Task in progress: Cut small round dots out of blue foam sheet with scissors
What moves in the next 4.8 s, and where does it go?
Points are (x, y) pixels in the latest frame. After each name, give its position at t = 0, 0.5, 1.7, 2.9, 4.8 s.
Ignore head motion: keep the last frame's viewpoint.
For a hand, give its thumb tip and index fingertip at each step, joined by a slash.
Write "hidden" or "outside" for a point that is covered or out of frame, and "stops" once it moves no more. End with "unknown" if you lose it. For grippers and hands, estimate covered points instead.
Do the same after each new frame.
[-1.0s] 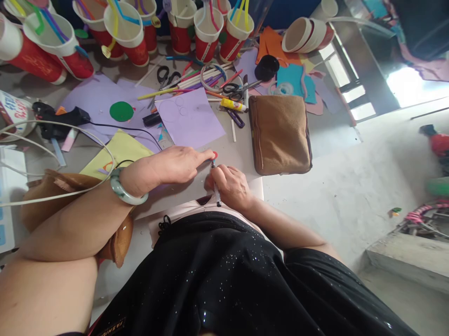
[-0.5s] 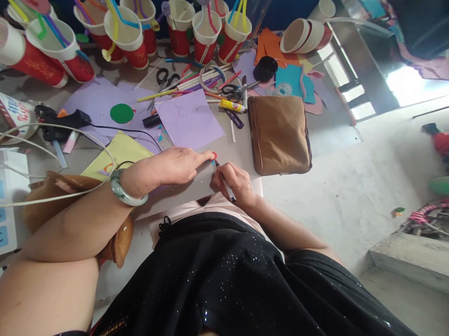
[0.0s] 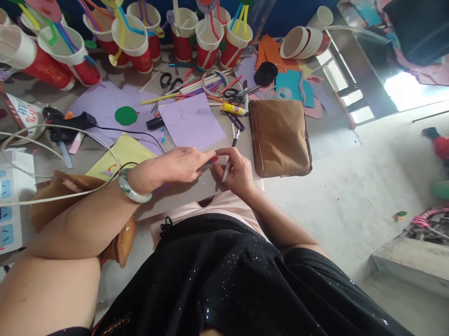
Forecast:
black and clear pen: (230, 157) (252, 154) (245, 158) (228, 186) hidden
small red cap: (214, 159) (228, 149) (221, 155) (226, 149) (226, 149)
small blue foam scrap: (219, 160) (222, 154) (206, 161) (211, 173) (228, 126)
left hand: (202, 167)/(212, 159) (206, 154)/(206, 154) (198, 154)/(200, 151) (192, 147)/(200, 143) (196, 153)/(199, 152)
right hand: (215, 163)/(216, 157) (227, 151)/(239, 148) (220, 155)/(229, 152) (207, 194)/(217, 191) unknown

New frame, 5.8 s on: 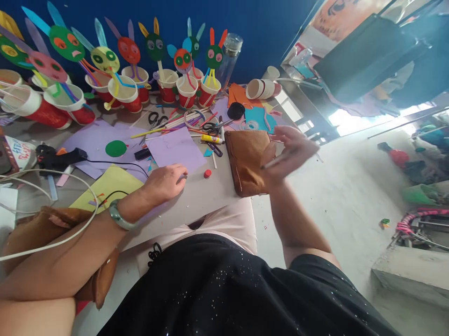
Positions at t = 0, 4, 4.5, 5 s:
black and clear pen: (279, 160) (222, 153) (246, 174) (241, 184)
small red cap: (207, 174) hidden (228, 172) (221, 181)
blue foam sheet: (260, 119) (199, 159) (197, 192) (196, 194)
right hand: (273, 132)/(285, 137) (208, 178)/(212, 177) (226, 174)/(237, 176) (221, 184)/(228, 185)

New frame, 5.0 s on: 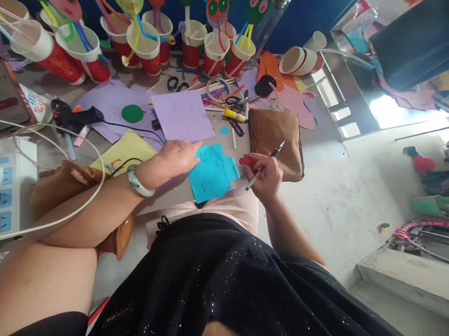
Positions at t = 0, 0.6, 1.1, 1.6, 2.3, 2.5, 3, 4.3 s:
black and clear pen: (265, 166) (261, 168) (258, 169) (247, 172) (242, 171) (245, 169) (246, 168) (254, 174)
small red cap: (245, 161) (242, 163) (239, 164) (228, 169) stops
blue foam sheet: (213, 173) (212, 173) (209, 164) (208, 160) stops
left hand: (195, 155)/(196, 147) (212, 178)/(215, 173) (206, 179)/(216, 162) (206, 177)/(215, 159) (206, 177)/(215, 159) (206, 177)/(216, 159) (205, 177)/(216, 159) (208, 170)/(224, 169)
right hand: (242, 164)/(250, 166) (240, 167)/(248, 169) (237, 167)/(247, 172) (227, 173)/(236, 176) (223, 176)/(233, 175) (227, 179)/(236, 175) (225, 174)/(238, 173) (232, 176)/(243, 177)

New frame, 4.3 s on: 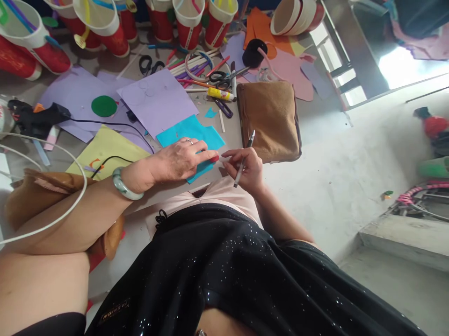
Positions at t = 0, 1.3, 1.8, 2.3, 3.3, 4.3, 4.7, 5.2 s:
black and clear pen: (244, 159) (261, 171) (251, 172) (243, 176) (234, 182) (228, 182) (233, 180) (241, 173)
right hand: (222, 163)/(233, 163) (246, 161)/(248, 159) (232, 168)/(232, 167) (226, 172)/(225, 172) (218, 173)/(216, 176) (216, 172)/(213, 175) (219, 171)/(217, 175) (226, 168)/(226, 169)

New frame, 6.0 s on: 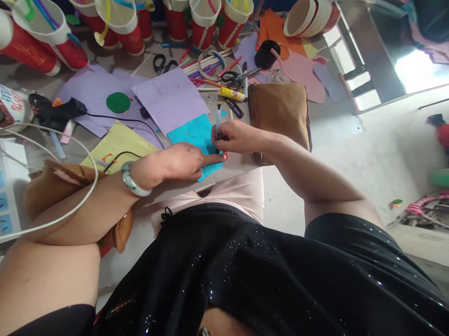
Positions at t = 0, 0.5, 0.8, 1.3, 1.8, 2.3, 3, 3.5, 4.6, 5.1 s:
black and clear pen: (218, 129) (212, 129) (220, 126) (244, 127) (258, 150) (256, 161) (242, 153) (285, 144) (262, 62) (256, 81)
small red cap: (224, 157) (225, 157) (225, 157) (225, 157) (225, 157) (225, 157) (223, 158) (255, 143) hidden hidden
left hand: (198, 166)/(222, 158) (199, 166)/(222, 159) (198, 165)/(222, 158) (196, 165)/(225, 157) (194, 165)/(222, 155) (194, 165)/(222, 156) (199, 153)/(210, 143) (195, 154)/(202, 152) (199, 152)/(202, 155) (201, 151)/(203, 150)
right hand: (218, 144)/(221, 147) (213, 145)/(218, 148) (217, 140)/(219, 143) (230, 142)/(231, 141) (237, 151)/(240, 154) (235, 158)/(239, 162) (220, 162)/(225, 152) (257, 141)/(266, 137) (251, 76)/(255, 70) (250, 97)/(237, 94)

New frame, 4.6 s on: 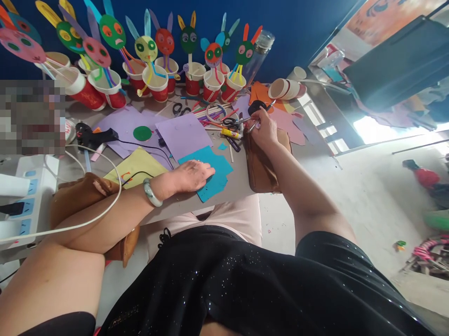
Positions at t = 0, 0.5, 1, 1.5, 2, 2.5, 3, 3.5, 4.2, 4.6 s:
black and clear pen: (254, 114) (250, 127) (244, 145) stops
black-handled scissors: (233, 122) (233, 122) (233, 122) (233, 122) (231, 121) (243, 98) (206, 150) (220, 151) (266, 163) (255, 173)
right hand: (246, 122)/(249, 118) (245, 137)/(235, 134) unknown

